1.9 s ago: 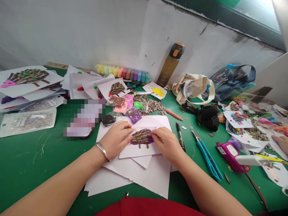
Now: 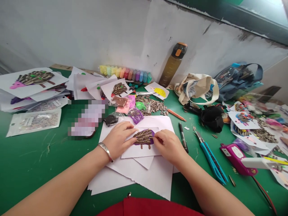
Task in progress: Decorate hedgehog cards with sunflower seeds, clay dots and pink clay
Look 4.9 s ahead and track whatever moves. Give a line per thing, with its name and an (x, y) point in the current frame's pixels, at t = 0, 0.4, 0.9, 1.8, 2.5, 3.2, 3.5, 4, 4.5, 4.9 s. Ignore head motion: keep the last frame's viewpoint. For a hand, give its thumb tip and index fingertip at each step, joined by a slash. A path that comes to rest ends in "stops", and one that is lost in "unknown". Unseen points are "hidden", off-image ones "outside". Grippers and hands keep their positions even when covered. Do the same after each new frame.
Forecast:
striped sunflower seed: hidden hidden hidden (161, 111) (164, 110) (156, 140) (152, 140) stops
right hand: (155, 137)/(156, 143) (155, 138)/(155, 144) (161, 127)/(163, 134) (166, 116)/(162, 116) (165, 115)/(163, 117) (160, 141)/(156, 141) (158, 142)/(153, 143) (157, 139)/(153, 141) stops

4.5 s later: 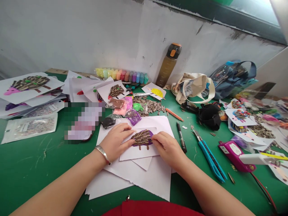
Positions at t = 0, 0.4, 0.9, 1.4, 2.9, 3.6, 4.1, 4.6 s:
striped sunflower seed: hidden hidden hidden hidden (159, 111) (157, 123) (153, 141) (151, 142)
right hand: (155, 140)/(151, 142) (154, 140)/(151, 143) (153, 141)/(150, 141) (155, 141)/(153, 146) (162, 112)/(161, 117) (162, 125)/(158, 128) (159, 141)/(154, 142) (157, 144)/(151, 144)

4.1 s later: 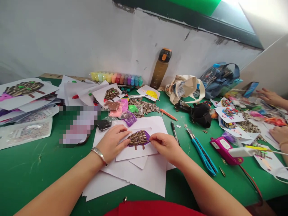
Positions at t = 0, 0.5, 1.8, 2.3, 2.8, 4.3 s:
right hand: (154, 141)/(149, 141) (152, 143)/(147, 144) (152, 144)/(149, 143) (149, 143)/(147, 146) (154, 138)/(151, 140) (149, 129)/(148, 131)

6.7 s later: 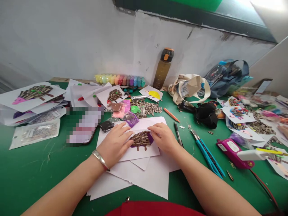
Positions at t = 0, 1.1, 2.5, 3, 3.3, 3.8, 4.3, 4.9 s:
left hand: (131, 141)/(134, 134) (143, 146)/(144, 134) (136, 142)/(140, 136) (138, 144)/(140, 135) stops
right hand: (153, 131)/(146, 130) (153, 130)/(147, 129) (155, 134)/(152, 136) (155, 134)/(153, 137) (153, 135)/(152, 139) (155, 135)/(153, 138) (154, 135)/(152, 139) (157, 113)/(153, 112)

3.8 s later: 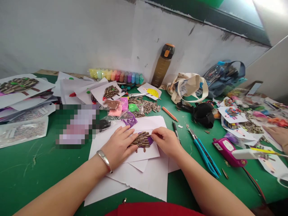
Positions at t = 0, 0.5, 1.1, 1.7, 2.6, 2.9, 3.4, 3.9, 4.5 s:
striped sunflower seed: hidden hidden (151, 106) (154, 124) (149, 137) (148, 138) (150, 138) hidden hidden
right hand: (153, 135)/(151, 138) (152, 134)/(151, 139) (156, 112)/(151, 111) (158, 124)/(154, 124) (152, 137)/(151, 140) (151, 138)/(151, 142) (153, 138)/(153, 142) (161, 126)/(156, 128) (160, 111)/(158, 113)

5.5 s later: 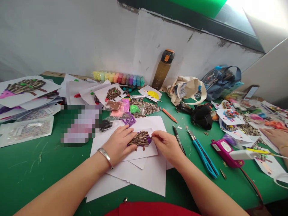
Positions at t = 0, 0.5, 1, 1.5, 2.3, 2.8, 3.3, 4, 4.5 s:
right hand: (154, 137)/(151, 138) (154, 137)/(151, 139) (152, 138)/(149, 141) (152, 139)/(148, 140) (154, 137)/(153, 140) (152, 137)/(152, 142) (155, 136)/(156, 141) (155, 139)/(154, 140) (153, 138)/(153, 139)

